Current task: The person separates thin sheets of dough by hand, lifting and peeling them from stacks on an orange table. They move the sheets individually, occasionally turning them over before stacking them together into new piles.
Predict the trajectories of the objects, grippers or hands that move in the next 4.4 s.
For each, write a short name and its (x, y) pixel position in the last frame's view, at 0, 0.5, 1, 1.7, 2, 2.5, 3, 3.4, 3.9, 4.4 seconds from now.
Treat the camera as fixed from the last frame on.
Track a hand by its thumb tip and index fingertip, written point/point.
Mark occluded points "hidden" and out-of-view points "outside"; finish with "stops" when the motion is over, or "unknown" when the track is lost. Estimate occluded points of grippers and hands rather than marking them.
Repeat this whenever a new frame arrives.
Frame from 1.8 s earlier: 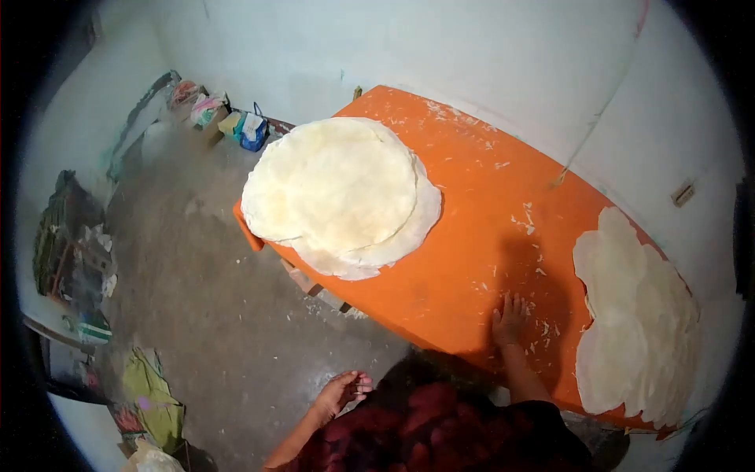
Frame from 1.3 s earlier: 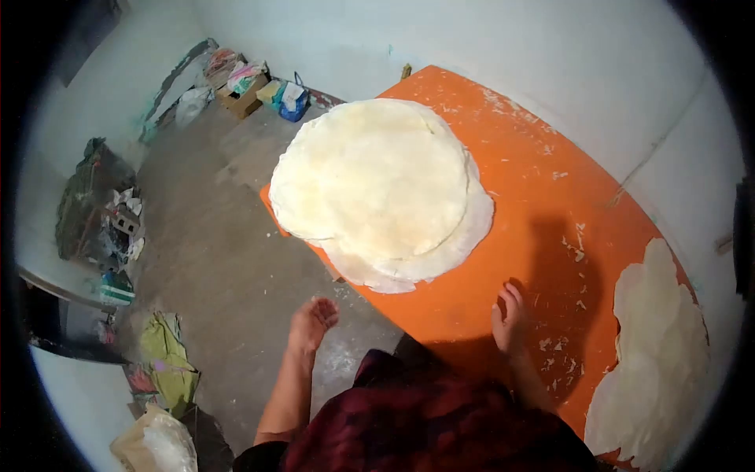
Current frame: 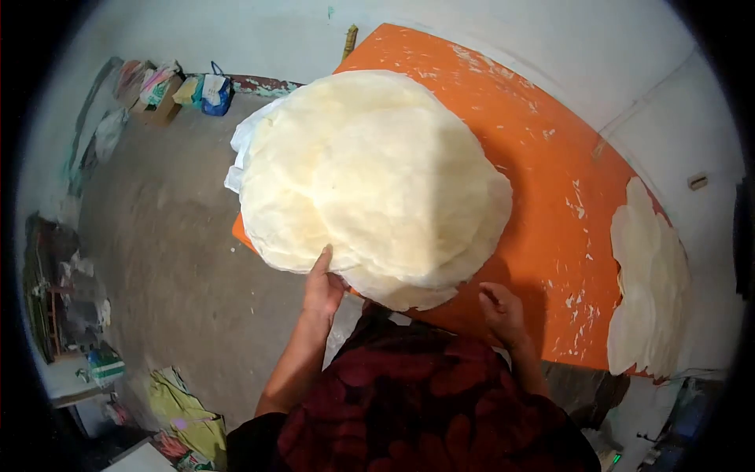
large stack of thin dough sheets: (372, 186) (376, 163) (373, 162) (363, 157) (363, 153) (363, 153) (377, 157) (380, 166) (383, 189) (565, 154)
left hand: (327, 246)/(335, 240) (329, 178)/(336, 176) (329, 179)/(337, 182) (315, 257)/(324, 254) (296, 249)/(302, 246) (300, 235)/(309, 237) (322, 204)/(335, 201) (358, 173)/(361, 169) (350, 320)/(348, 331) (585, 120)/(546, 79)
right hand: (482, 296)/(483, 287) (456, 295)/(449, 289) (441, 238)/(432, 237) (422, 186)/(417, 186) (425, 189)/(417, 187) (424, 189)/(418, 186) (439, 205)/(426, 207) (424, 254)/(426, 257) (419, 248)/(422, 253) (488, 148)/(476, 159)

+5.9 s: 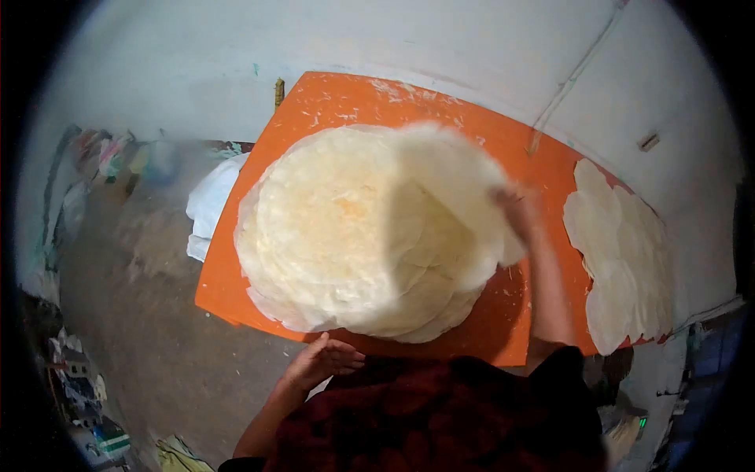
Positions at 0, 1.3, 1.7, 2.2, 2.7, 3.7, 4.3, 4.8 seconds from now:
small bunch of round dough sheets: (454, 191) (341, 209) (347, 199) (413, 139) (429, 194) (410, 191) (350, 229) (354, 236)
left hand: (325, 331)/(352, 347) (313, 259)/(327, 271) (308, 252)/(329, 259) (381, 263)/(390, 262) (392, 257)/(397, 257) (387, 263)/(396, 265) (336, 319)/(336, 313) (328, 301)/(332, 303)
right hand: (489, 200)/(490, 205) (363, 271)/(353, 258) (363, 254)/(364, 253) (443, 183)/(441, 180) (444, 249)/(440, 243) (442, 223)/(443, 220) (376, 281)/(373, 278) (382, 278)/(374, 274)

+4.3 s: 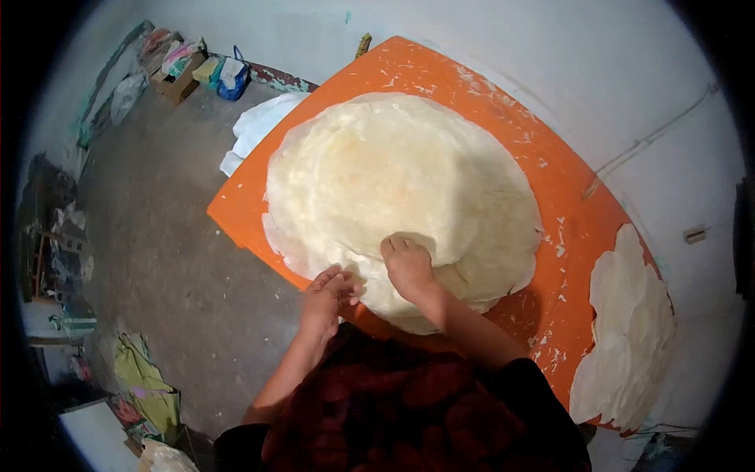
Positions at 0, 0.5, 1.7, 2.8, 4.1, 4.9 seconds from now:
small bunch of round dough sheets: (389, 191) (391, 200) (390, 193) (399, 183) (418, 231) (458, 77)
left hand: (340, 275)/(342, 270) (340, 254)/(342, 258) (325, 236)/(353, 242) (340, 231)/(357, 238) (357, 287)/(360, 283) (373, 258)/(376, 245)
right hand: (395, 253)/(393, 249) (402, 252)/(396, 245) (375, 270)/(377, 249) (393, 241)/(394, 229) (404, 307)/(408, 286) (518, 113)/(519, 102)

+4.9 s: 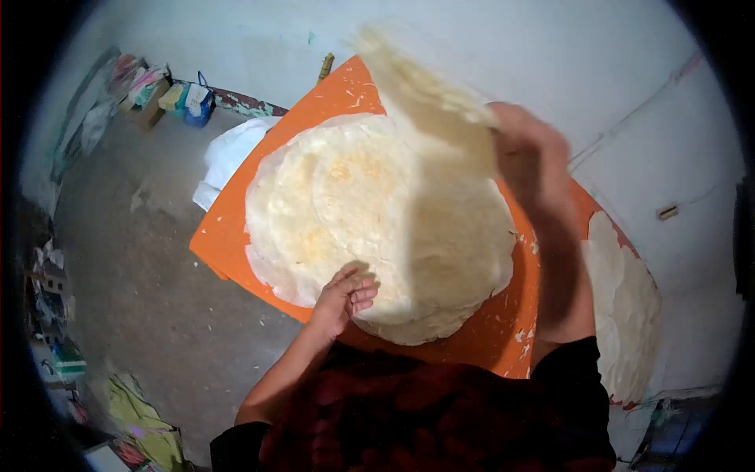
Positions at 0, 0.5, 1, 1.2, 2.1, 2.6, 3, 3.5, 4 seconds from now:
small bunch of round dough sheets: (431, 106) (439, 164) (466, 231) (465, 233) (446, 221) (408, 132) (383, 167) (386, 179) (391, 188)
left hand: (360, 280)/(360, 266) (396, 274)/(400, 275) (406, 277)/(405, 280) (408, 279)/(407, 281) (385, 259)/(387, 261) (331, 230)/(329, 230) (311, 211)/(313, 209) (322, 209)/(326, 214) (316, 206)/(325, 212)
right hand: (488, 136)/(488, 125) (481, 186)/(480, 188) (454, 289)/(454, 278) (450, 289)/(449, 277) (458, 261)/(460, 254) (407, 184)/(405, 182) (378, 215)/(377, 213) (377, 233)/(377, 223) (374, 239)/(379, 227)

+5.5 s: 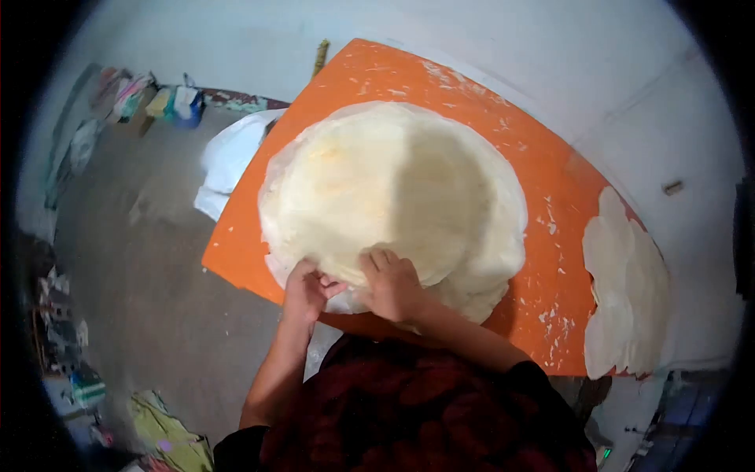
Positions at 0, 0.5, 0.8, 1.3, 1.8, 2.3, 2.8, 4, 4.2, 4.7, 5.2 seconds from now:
small bunch of round dough sheets: (375, 203) (400, 106) (454, 124) (449, 179) (445, 177) (446, 176) (450, 177) (464, 97) (487, 115) (443, 252) (538, 280)
left hand: (313, 261)/(326, 255) (321, 259)/(334, 259) (370, 258)/(379, 256) (396, 246)/(401, 241) (397, 234)/(401, 233) (402, 232)/(404, 232) (412, 230)/(409, 231) (408, 247)/(416, 257) (375, 226)/(405, 236) (374, 243)/(390, 244) (497, 283)/(486, 273)
right hand: (371, 284)/(368, 258) (463, 111)/(471, 104) (469, 177)/(469, 178) (453, 236)/(451, 230) (450, 229)/(448, 227) (453, 228)/(450, 226) (459, 231)/(457, 226) (514, 113)/(512, 110) (584, 124)/(570, 115) (500, 274)/(492, 269) (587, 303)/(583, 293)

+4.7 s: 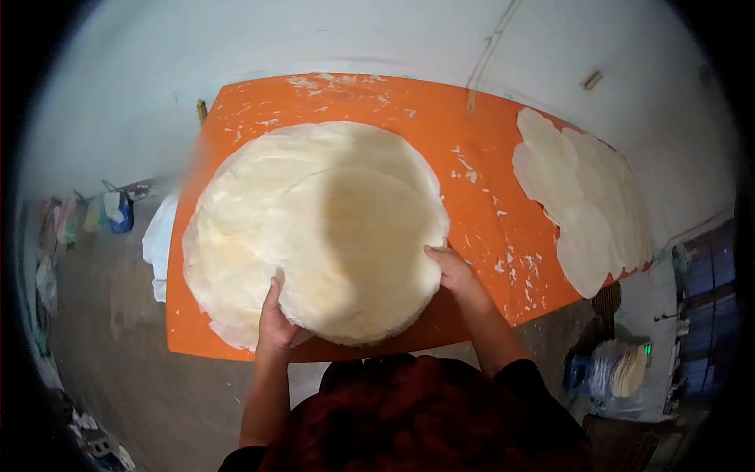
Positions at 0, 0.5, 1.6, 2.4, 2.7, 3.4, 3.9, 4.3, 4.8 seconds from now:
small bunch of round dough sheets: (354, 254) (469, 242) (518, 267) (490, 262) stops
thin round dough sheet: hidden hidden hidden (344, 276) (332, 250) (294, 161) (314, 166) (257, 165) (260, 233)
left hand: (273, 278)/(295, 270) (403, 266)/(393, 259) (475, 271)/(465, 271) unknown
right hand: (425, 248)/(418, 246) (529, 237)/(522, 229) (507, 302)/(520, 279) (348, 319)/(341, 285) unknown

